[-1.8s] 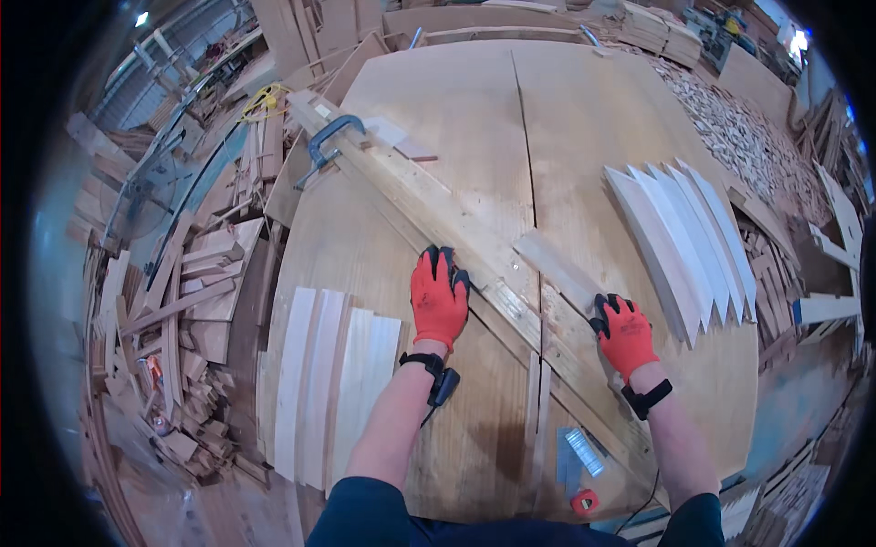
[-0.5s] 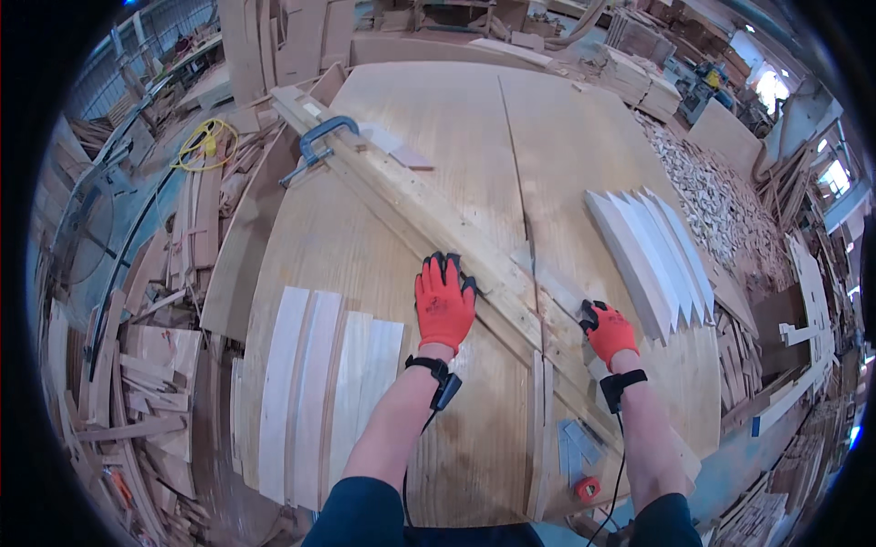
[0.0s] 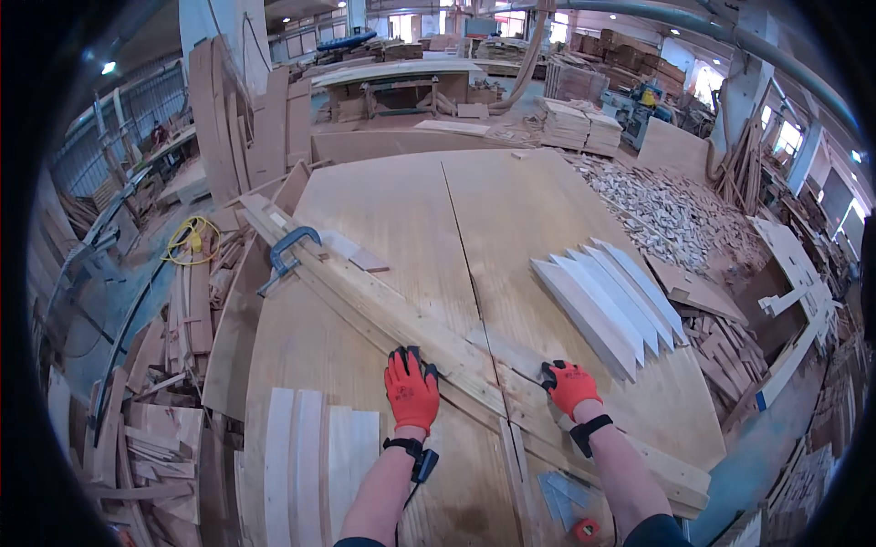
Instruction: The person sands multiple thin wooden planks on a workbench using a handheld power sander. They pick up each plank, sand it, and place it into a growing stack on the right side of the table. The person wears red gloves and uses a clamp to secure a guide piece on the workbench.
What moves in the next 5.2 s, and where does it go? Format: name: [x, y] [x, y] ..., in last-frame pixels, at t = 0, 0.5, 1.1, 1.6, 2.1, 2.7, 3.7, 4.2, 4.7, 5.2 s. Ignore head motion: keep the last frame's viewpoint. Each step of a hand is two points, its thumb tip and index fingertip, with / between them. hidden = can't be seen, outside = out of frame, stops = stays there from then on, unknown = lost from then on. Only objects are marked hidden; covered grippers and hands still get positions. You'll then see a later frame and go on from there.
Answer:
pinkish thin wooden plank: [537, 369] [546, 440] [568, 481] [592, 512] [531, 509] [466, 462] [464, 456] [467, 448] stops
sliding wooden saw table with clamped guide: [463, 356] [469, 434] [481, 510] [481, 510] [481, 510] [481, 510] [483, 514] [485, 507] [485, 503] [489, 511]
left hand: [431, 374]/[410, 351] [430, 449]/[410, 426] [464, 505]/[441, 482] outside/[569, 537] [523, 533]/[525, 507] [461, 493]/[455, 470] [453, 484]/[448, 463] [459, 475]/[451, 451] stops
right hand: [547, 391]/[551, 371] [562, 456]/[564, 430] [582, 525]/[598, 495] outside/[640, 541] [581, 542]/[601, 510] [541, 506]/[540, 486] outside/[550, 538] [536, 543]/[546, 529] stops

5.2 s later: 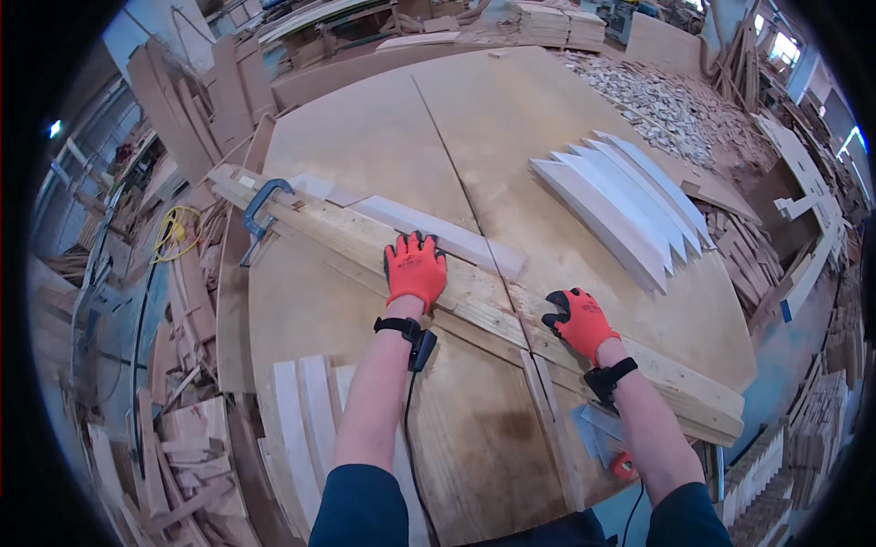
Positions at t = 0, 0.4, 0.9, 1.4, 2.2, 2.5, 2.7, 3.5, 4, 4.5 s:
pinkish thin wooden plank: [441, 234] [434, 241] [422, 241] [430, 236] [461, 222] [482, 218] [596, 160] [612, 197] stops
whitish thin wooden plank: [383, 377] [383, 377] [383, 377] [383, 377] [384, 431] [366, 434] [367, 436] [593, 263] [593, 239] [591, 252]
left hand: [439, 257]/[427, 239] [433, 258]/[416, 241] [431, 252]/[416, 238] [400, 396]/[348, 367] [419, 473]/[366, 457] [386, 484]/[358, 467] [368, 479]/[357, 473] [528, 352]/[538, 313] [467, 307]/[455, 272] [401, 332]/[371, 316]
right hand: [548, 321]/[553, 301] [546, 316]/[553, 296] [527, 277]/[537, 260] [483, 227]/[481, 192] [500, 247]/[496, 214] [540, 227]/[531, 201] [637, 194]/[629, 170] [621, 261]/[600, 202] [639, 276]/[635, 251] [592, 288]/[590, 249]

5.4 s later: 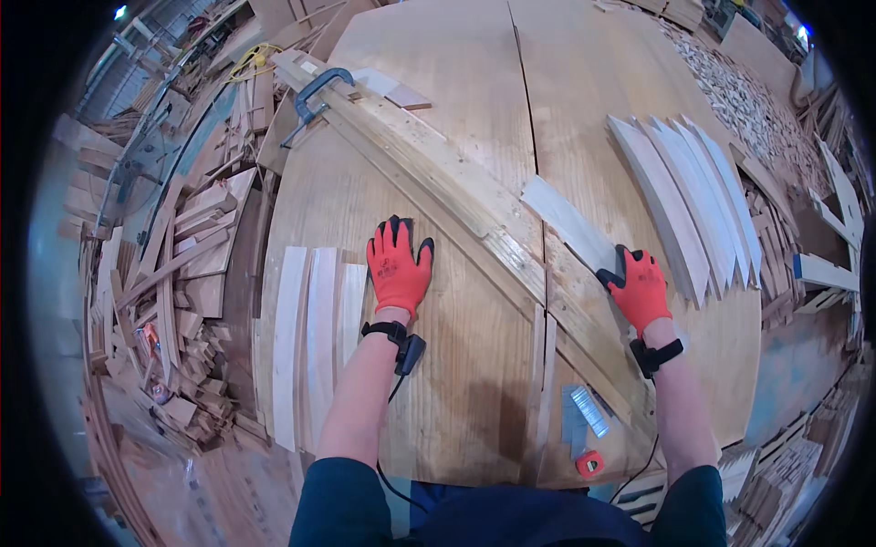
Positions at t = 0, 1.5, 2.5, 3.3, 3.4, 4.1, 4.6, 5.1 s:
whitish thin wooden plank: [605, 258] [602, 256] [597, 296] [580, 393] [582, 393] [570, 427] [504, 377] [474, 333]
sliding wooden saw table with clamped guide: [511, 230] [515, 221] [511, 255] [483, 392] stops
left hand: [424, 245]/[405, 221] [436, 235]/[414, 212] [434, 269]/[411, 244] [441, 382]/[420, 356] [465, 382]/[445, 355] [537, 503]/[559, 493] [477, 389]/[483, 367] [467, 364]/[468, 339]
right hand: [607, 282]/[623, 251] [600, 273]/[616, 248] [585, 308]/[608, 290] [566, 426]/[591, 407] [570, 434]/[598, 415] [569, 483]/[598, 465] [544, 420]/[564, 397] [534, 387]/[536, 367]

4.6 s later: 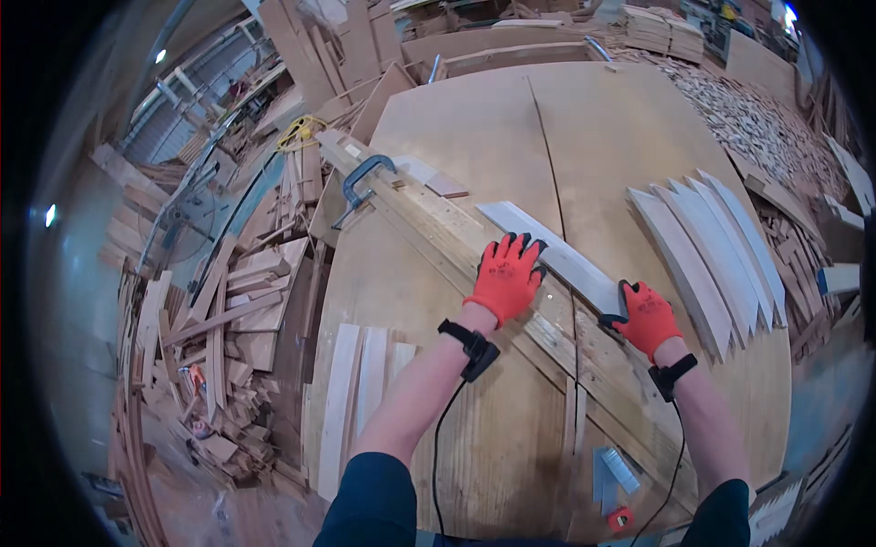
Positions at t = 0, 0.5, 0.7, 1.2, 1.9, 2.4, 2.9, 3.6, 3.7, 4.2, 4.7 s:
whitish thin wooden plank: [564, 260] [528, 234] [529, 235] [527, 225] [508, 162] [495, 142] [496, 141] [494, 175] [494, 184] [486, 218] [489, 226]
sliding wooden saw table with clamped guide: [542, 304] [542, 304] [542, 304] [542, 287] [528, 202] [517, 176] [518, 181] [508, 221] [523, 282] stops
small whitish wood offcut: hidden hidden hidden hidden hidden [537, 160] [537, 160] [537, 160] [537, 160] [559, 273] hidden
left hand: [540, 272]/[541, 242] [526, 265]/[524, 243] [524, 261]/[521, 241] [514, 241]/[511, 222] [504, 175]/[501, 166] [494, 151]/[491, 145] [494, 150]/[490, 144] [490, 186]/[483, 176] [488, 197]/[481, 185] [490, 237]/[483, 223] [402, 340]/[369, 315]
right hand: [618, 325]/[629, 289] [597, 290]/[593, 268] [592, 287]/[589, 265] [631, 340]/[639, 321] [600, 247]/[604, 231] [579, 204]/[584, 194] [575, 201]/[581, 193] [575, 253]/[586, 247] [571, 259]/[584, 252] [551, 276]/[561, 261] [526, 254]/[533, 229]

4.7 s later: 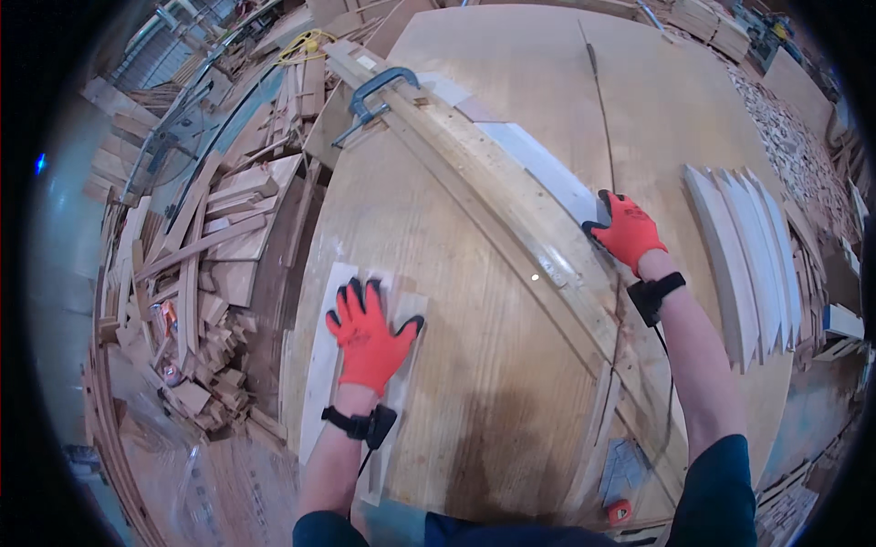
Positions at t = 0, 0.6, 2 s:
whitish thin wooden plank: [550, 175] [597, 182] hidden
pale pink thin wooden plank: [361, 362] [365, 355] [678, 234]
left hand: [415, 324]/[371, 285] [377, 370]/[349, 346] [663, 292]/[684, 253]
right hand: [597, 224]/[609, 193] [625, 254]/[635, 215] [697, 331]/[720, 279]

